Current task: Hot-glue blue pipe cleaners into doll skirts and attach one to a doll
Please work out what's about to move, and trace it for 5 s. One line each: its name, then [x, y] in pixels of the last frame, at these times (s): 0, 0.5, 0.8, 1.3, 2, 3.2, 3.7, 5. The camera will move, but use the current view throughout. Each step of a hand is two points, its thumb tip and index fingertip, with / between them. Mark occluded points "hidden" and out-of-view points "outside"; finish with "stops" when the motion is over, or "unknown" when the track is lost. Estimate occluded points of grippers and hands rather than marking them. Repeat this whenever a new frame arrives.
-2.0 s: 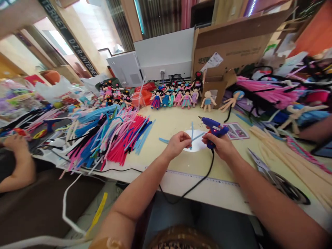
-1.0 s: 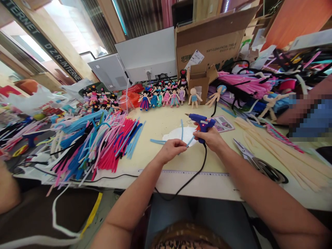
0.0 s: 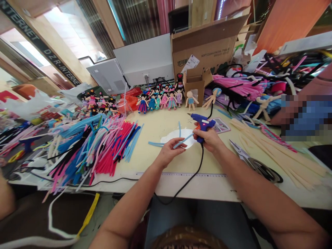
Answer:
blue hot glue gun: [203, 122] [203, 122] [204, 122] [202, 123] [198, 135] [194, 137] stops
light blue pipe cleaner: [183, 141] [182, 137] [183, 138] [185, 135] [169, 142] [168, 144] stops
left hand: [185, 150]/[183, 139] [178, 138]/[177, 136] [171, 135]/[176, 136] [184, 138]/[186, 140] [171, 141]/[176, 142] [172, 142]/[173, 145] stops
right hand: [193, 130]/[195, 125] [193, 130]/[196, 125] [193, 129]/[197, 124] [190, 130]/[193, 125] [194, 142]/[197, 143] [190, 141]/[194, 143] [190, 141]/[194, 143] [189, 142]/[191, 143]

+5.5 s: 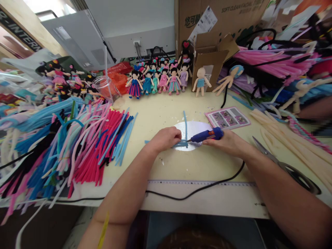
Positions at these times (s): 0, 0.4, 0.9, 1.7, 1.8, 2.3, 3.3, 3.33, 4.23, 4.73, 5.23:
left hand: [177, 139]/[179, 142] [177, 140]/[179, 142] [178, 141]/[180, 142] [179, 140]/[181, 143] [179, 140]/[181, 143] [181, 140]/[188, 139] [183, 142]/[187, 139] [183, 142]/[187, 139] [183, 145]/[188, 138] [122, 135]/[125, 134] [122, 137]/[124, 136]

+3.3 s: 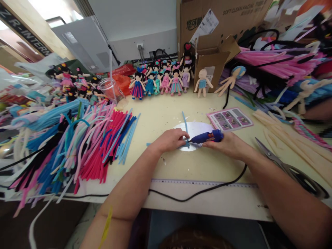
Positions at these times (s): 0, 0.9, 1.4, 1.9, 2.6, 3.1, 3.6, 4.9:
blue hot glue gun: [209, 137] [213, 134] [216, 133] [216, 133] [212, 133] stops
light blue pipe cleaner: hidden hidden hidden [125, 143] [167, 135] [168, 139] stops
left hand: [185, 142]/[190, 139] [186, 145]/[190, 138] [126, 135]/[129, 134] [126, 137]/[128, 136] [176, 135]/[179, 136] [179, 138]/[180, 139] stops

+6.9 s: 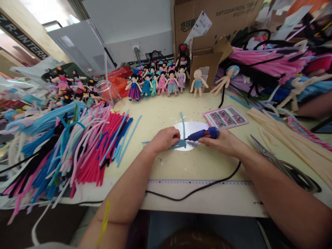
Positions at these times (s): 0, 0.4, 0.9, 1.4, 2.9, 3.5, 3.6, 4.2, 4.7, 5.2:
blue hot glue gun: [205, 134] [204, 134] [204, 135] [202, 133] [196, 118] [189, 120] [189, 120] [189, 120] [192, 120] [197, 124]
light blue pipe cleaner: [164, 142] [164, 141] [164, 142] [167, 141] [158, 148] stops
left hand: [176, 139]/[178, 141] [177, 139]/[179, 141] [178, 138]/[185, 136] [180, 136]/[184, 135] [201, 145]/[199, 143] [200, 144]/[195, 143] [199, 144]/[195, 143] [199, 145]/[194, 145] [200, 145]/[195, 145] [198, 151]/[196, 146]
right hand: [199, 139]/[206, 143] [199, 140]/[203, 143] [198, 140]/[203, 142] [197, 139]/[199, 138] [199, 125]/[197, 123] [319, 113]/outside outside outside [254, 122]/[244, 114] [194, 129]/[191, 127]

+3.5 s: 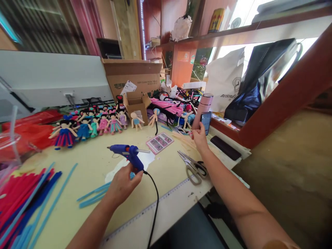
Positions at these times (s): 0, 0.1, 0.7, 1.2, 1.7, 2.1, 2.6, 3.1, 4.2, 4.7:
blue hot glue gun: [129, 154] [128, 154] [129, 154] [131, 153] [135, 155] [145, 147] [144, 150] [143, 152] [144, 158] [146, 157]
light blue pipe cleaner: hidden hidden hidden hidden hidden hidden [32, 227] [16, 233] [101, 179] [110, 181]
left hand: [140, 171]/[138, 172] [140, 171]/[138, 172] [140, 172]/[138, 173] [141, 172]/[139, 173] [141, 178]/[140, 174] [39, 200]/[46, 198] [36, 217]/[41, 212] [31, 212]/[43, 198] [115, 173]/[116, 174] [124, 172]/[127, 172]
right hand: [192, 131]/[198, 123] [197, 130]/[206, 123] [198, 129]/[207, 122] [165, 143]/[162, 139] [133, 160]/[133, 159] [141, 152]/[141, 153] [139, 156]/[139, 157] [137, 159]/[138, 158] [141, 163]/[146, 167] [142, 162]/[149, 165]

